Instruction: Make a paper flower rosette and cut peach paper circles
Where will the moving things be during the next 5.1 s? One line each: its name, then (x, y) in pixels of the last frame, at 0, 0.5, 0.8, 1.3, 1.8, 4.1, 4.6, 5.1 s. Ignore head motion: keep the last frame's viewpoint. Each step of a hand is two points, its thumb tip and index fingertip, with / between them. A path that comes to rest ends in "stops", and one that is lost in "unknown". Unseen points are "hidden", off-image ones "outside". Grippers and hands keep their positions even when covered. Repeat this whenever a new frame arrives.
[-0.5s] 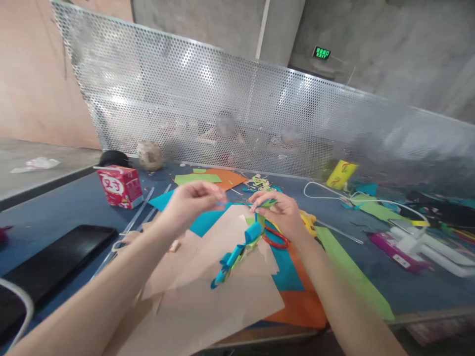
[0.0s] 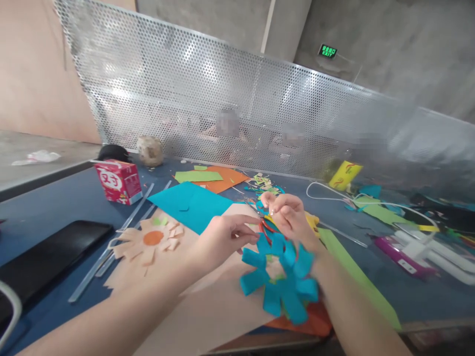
green, blue and peach paper rosette: (277, 270) (278, 270) (276, 269) (279, 275) (281, 245) (282, 174) (268, 184) (258, 192)
left hand: (255, 235)/(263, 225) (251, 254)/(261, 248) (251, 245)/(258, 243) (253, 239)/(261, 237) (243, 205)/(243, 204) unknown
right hand: (283, 208)/(273, 214) (274, 247)/(268, 242) (278, 347)/(264, 267) (294, 325)/(282, 295) (317, 240)/(310, 240) (292, 185)/(297, 180) (284, 192)/(287, 184) (276, 195)/(278, 186)

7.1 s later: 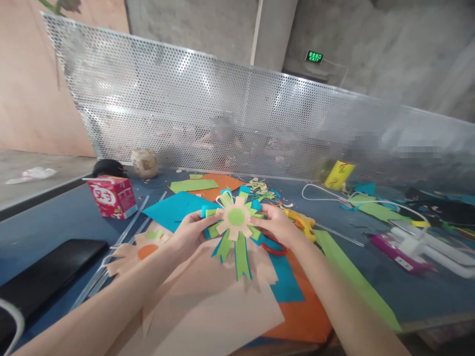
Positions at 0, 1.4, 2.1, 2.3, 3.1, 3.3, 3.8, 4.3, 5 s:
green, blue and peach paper rosette: (236, 218) (237, 232) (235, 235) (235, 235) (236, 236) (237, 234) (240, 226) (240, 215) (243, 202)
left hand: (224, 214)/(223, 213) (222, 212)/(222, 206) (221, 215)/(222, 202) (221, 216)/(222, 202) (219, 216)/(221, 202) (218, 212)/(217, 202) (211, 200)/(209, 201) (226, 220)/(219, 212) (231, 224)/(223, 210)
right hand: (249, 220)/(247, 210) (247, 224)/(247, 224) (246, 226)/(247, 226) (245, 225)/(247, 225) (246, 220)/(248, 225) (247, 218)/(247, 224) (253, 208)/(253, 213) (256, 207)/(255, 207) (253, 213)/(259, 192)

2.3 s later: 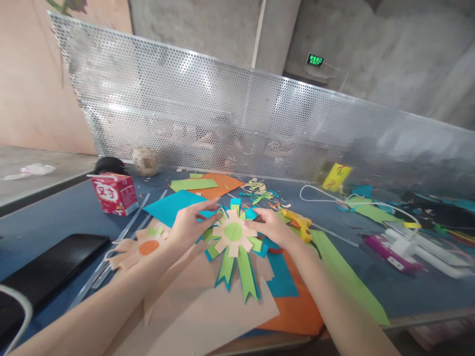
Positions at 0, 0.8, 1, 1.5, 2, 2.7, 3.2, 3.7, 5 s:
green, blue and peach paper rosette: (233, 232) (235, 233) (235, 232) (238, 224) (238, 214) (241, 201) (245, 204) (240, 207) (231, 220)
left hand: (220, 214)/(221, 200) (218, 214)/(220, 201) (217, 210)/(216, 200) (211, 198)/(209, 199) (224, 217)/(218, 210) (230, 222)/(222, 208) (238, 234)/(231, 228) (229, 218)/(222, 210) (147, 248)/(147, 231)
right hand: (243, 223)/(245, 223) (244, 218)/(246, 223) (245, 216)/(245, 222) (251, 207)/(251, 211) (254, 205)/(253, 206) (250, 212)/(257, 192) (252, 209)/(261, 191) (250, 211)/(256, 193) (243, 221)/(246, 211)

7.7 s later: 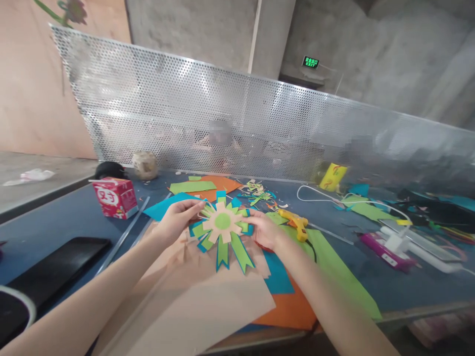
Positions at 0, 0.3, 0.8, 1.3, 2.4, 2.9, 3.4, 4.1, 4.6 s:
green, blue and peach paper rosette: (222, 222) (222, 222) (221, 222) (221, 223) (220, 224) (220, 225) (220, 227) (230, 204) (228, 204)
left hand: (207, 203)/(207, 206) (207, 202)/(207, 207) (206, 201)/(205, 207) (206, 201)/(207, 206) (206, 203)/(205, 208) (202, 200)/(202, 208) (205, 206)/(201, 208) (220, 230)/(220, 220) (220, 232)/(217, 226)
right hand: (241, 221)/(239, 213) (239, 221)/(238, 214) (239, 219)/(237, 214) (240, 219)/(239, 215) (239, 222)/(237, 218) (240, 223)/(237, 218) (239, 224)/(235, 217) (247, 208)/(247, 204) (248, 208)/(246, 203)

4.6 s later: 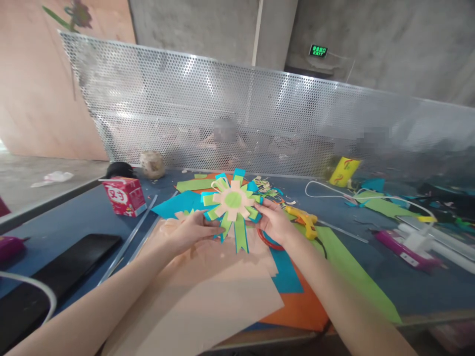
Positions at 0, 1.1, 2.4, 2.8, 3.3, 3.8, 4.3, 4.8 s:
green, blue and peach paper rosette: (233, 201) (248, 198) (233, 212) stops
peach paper rosette with orange center: (182, 222) (189, 224) (240, 241) (239, 238) (239, 238) hidden hidden hidden
blue paper sheet: (180, 205) (180, 205) (180, 205) (180, 205) (194, 213) (191, 210) (184, 183) (214, 203)
left hand: (225, 229)/(222, 222) (186, 222)/(180, 215) (203, 197)/(206, 201) (199, 208)/(200, 207) (184, 212)/(172, 201) (175, 203)/(174, 195) (171, 179)/(160, 169) (192, 193)/(184, 169)
right hand: (254, 204)/(252, 200) (253, 209)/(255, 199) (244, 213)/(245, 209) (247, 209)/(251, 208) (252, 212)/(246, 208) (224, 243)/(216, 233) (227, 233)/(218, 218) (236, 207)/(240, 200)

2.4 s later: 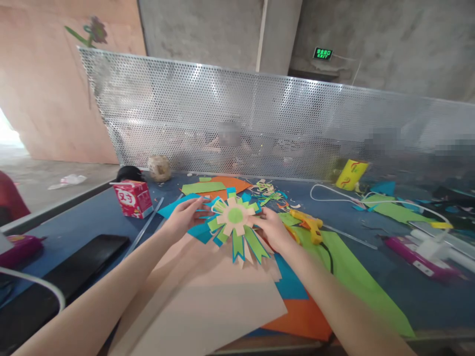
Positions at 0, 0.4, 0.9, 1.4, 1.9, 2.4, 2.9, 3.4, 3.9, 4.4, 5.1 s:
blue paper sheet: (196, 218) (196, 218) (198, 215) (195, 212) (187, 186) (213, 206) (235, 183) (199, 203) (196, 207) (190, 208) (190, 208)
small blue paper strip: hidden hidden hidden hidden hidden (218, 184) (188, 203) hidden hidden hidden hidden
large peach paper sheet: (206, 304) (206, 304) (206, 304) (206, 304) (206, 304) (206, 304) (206, 304) (206, 304) (206, 304) (206, 304) (175, 305)
left hand: (207, 201)/(210, 204) (203, 210)/(204, 210) (189, 215)/(177, 203) (180, 206)/(179, 198) (176, 182)/(167, 173) (197, 197)/(189, 173) (181, 201)/(184, 195) (196, 211)/(196, 190) (194, 224)/(198, 213) (200, 228)/(199, 214) (202, 228)/(198, 214)
right hand: (247, 217)/(249, 212) (250, 212)/(254, 211) (255, 215)/(249, 211) (228, 246)/(220, 236) (230, 237)/(222, 221) (240, 211)/(244, 203) (260, 193)/(259, 193) (216, 193)/(215, 200) (191, 291)/(197, 247) (180, 324)/(175, 297) outside/(155, 316)

